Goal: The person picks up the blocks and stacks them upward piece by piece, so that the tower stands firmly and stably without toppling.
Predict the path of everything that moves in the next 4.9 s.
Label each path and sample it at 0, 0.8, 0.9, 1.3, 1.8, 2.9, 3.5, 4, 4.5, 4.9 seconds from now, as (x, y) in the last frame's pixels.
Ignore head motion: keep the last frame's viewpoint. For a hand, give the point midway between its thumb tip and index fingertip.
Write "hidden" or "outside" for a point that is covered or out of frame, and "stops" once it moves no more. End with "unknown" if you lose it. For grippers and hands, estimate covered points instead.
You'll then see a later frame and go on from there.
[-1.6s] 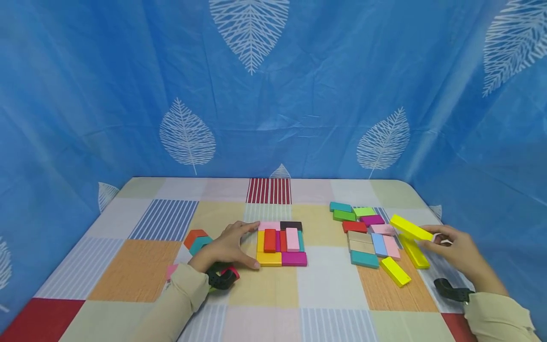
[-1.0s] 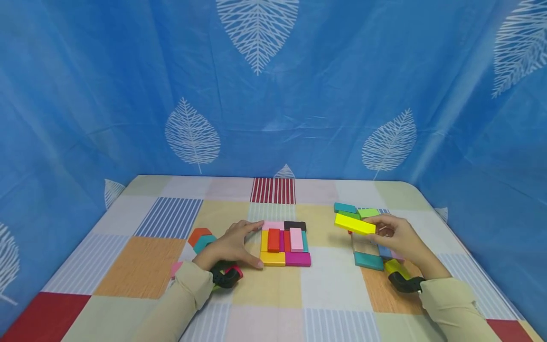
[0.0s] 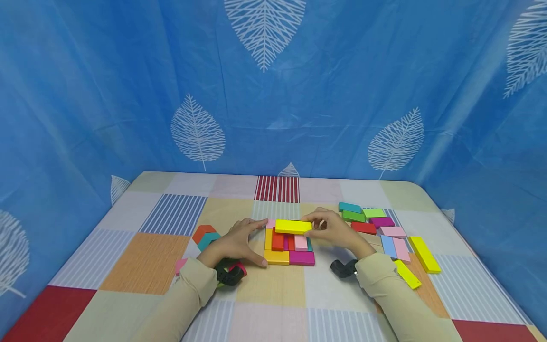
long yellow block: (425, 255) (425, 255) (425, 255) (425, 255) hidden (427, 254) (417, 238) (374, 235) (327, 238) (303, 243)
right hand: (306, 229) (301, 231) (301, 230) (326, 227) (386, 232) (441, 267) (433, 247) (388, 244) (341, 244) (317, 246)

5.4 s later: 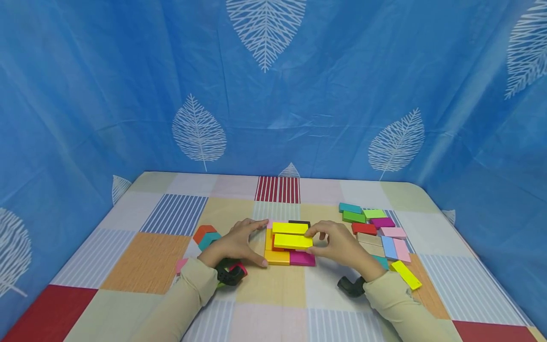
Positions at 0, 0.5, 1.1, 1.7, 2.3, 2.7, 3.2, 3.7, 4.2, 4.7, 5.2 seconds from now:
short yellow block: (407, 275) (407, 275) (407, 275) (407, 275) (407, 275) (407, 275) (405, 275) (399, 274) (353, 242) (303, 228) (286, 229)
right hand: (309, 246) (314, 237) (310, 237) (309, 238) (337, 226) (394, 256) (411, 278) (405, 278) (357, 246) (308, 231) (291, 232)

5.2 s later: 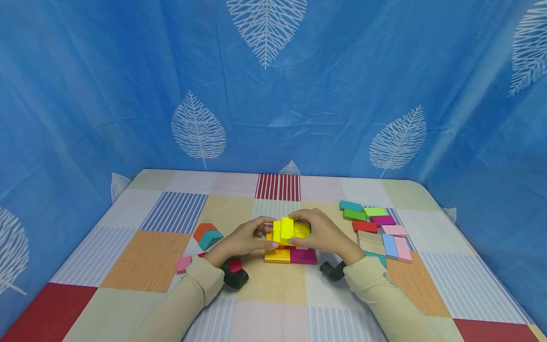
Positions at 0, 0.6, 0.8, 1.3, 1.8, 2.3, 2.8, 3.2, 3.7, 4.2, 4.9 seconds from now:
teal block: (377, 258) (377, 258) (377, 258) (377, 258) (377, 258) (377, 258) (377, 258) (372, 259) (358, 265) (335, 242) (305, 228)
right hand: (292, 231) (308, 232) (309, 234) (309, 234) (308, 233) (290, 231) (327, 233) (372, 262) (361, 267) (339, 246) (308, 230)

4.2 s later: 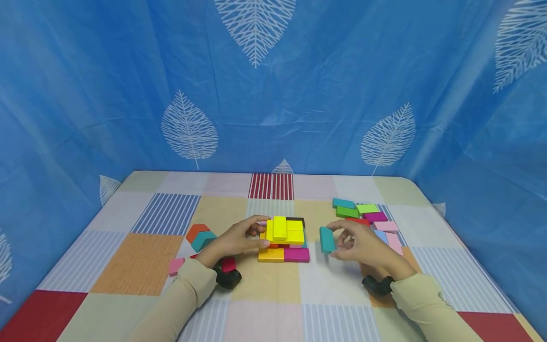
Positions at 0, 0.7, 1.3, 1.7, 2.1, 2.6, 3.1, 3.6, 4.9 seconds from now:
teal block: (327, 239) (297, 226) (293, 227) stops
red block: (359, 221) (359, 221) (359, 221) (359, 221) (359, 221) (359, 221) (355, 224) (355, 217) (286, 216)
right hand: (331, 243) (301, 228) (296, 230) (295, 229) (329, 213) (370, 224) (368, 226) (365, 223) (297, 218)

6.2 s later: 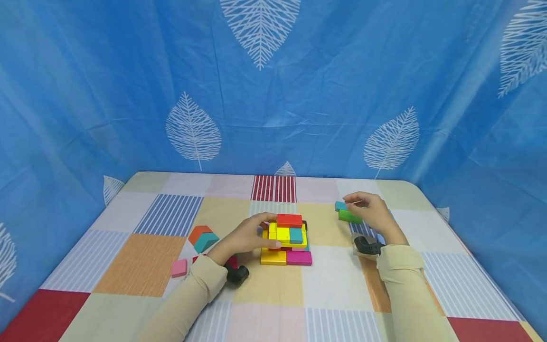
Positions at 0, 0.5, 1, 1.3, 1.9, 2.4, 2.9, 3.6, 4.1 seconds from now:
green block: (350, 217) (350, 216) (347, 218) (343, 214) (326, 207) (302, 224) (292, 232) stops
right hand: (347, 204) (361, 219) (357, 223) (352, 216) (337, 211) (312, 226) (303, 236) (302, 229) (308, 225)

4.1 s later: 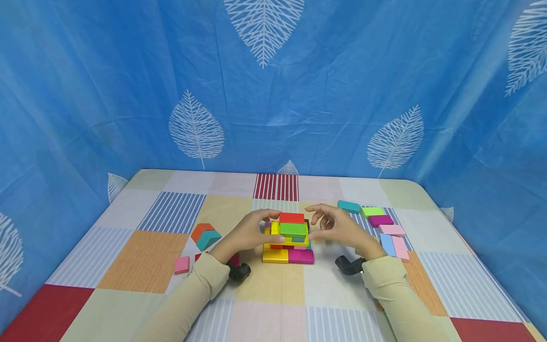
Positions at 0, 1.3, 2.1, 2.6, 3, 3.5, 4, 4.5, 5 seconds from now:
plain wooden block: hidden (355, 235) (334, 216) (304, 211) (293, 216) stops
right hand: (311, 224) (359, 237) (343, 218) (314, 214) (301, 218) (300, 218) (327, 220) (365, 236) (373, 256)

